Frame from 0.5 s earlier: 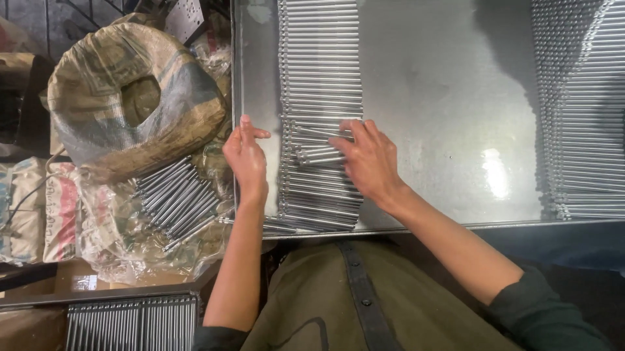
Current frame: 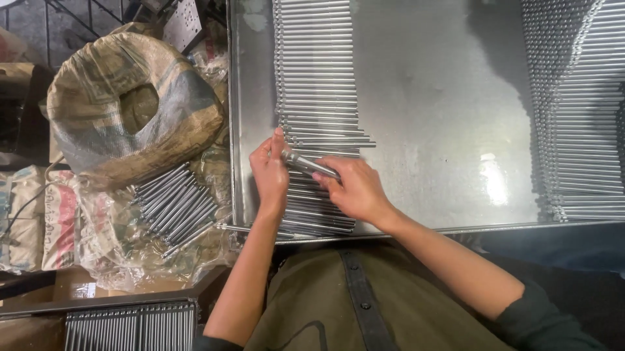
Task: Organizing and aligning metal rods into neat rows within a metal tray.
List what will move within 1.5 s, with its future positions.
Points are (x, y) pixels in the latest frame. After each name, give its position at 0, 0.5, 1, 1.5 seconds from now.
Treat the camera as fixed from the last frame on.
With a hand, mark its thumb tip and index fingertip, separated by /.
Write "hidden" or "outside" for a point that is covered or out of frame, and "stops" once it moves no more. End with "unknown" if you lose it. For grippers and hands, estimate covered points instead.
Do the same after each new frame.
small bunch of metal rods: (314, 167) (314, 157) (307, 151) (309, 127)
left hand: (280, 130)/(292, 159) (279, 122)/(293, 144) (282, 110)/(294, 138) (235, 96)/(256, 114)
right hand: (319, 181)/(312, 168) (328, 166)/(311, 155) (322, 160)/(312, 154) (322, 136)/(311, 128)

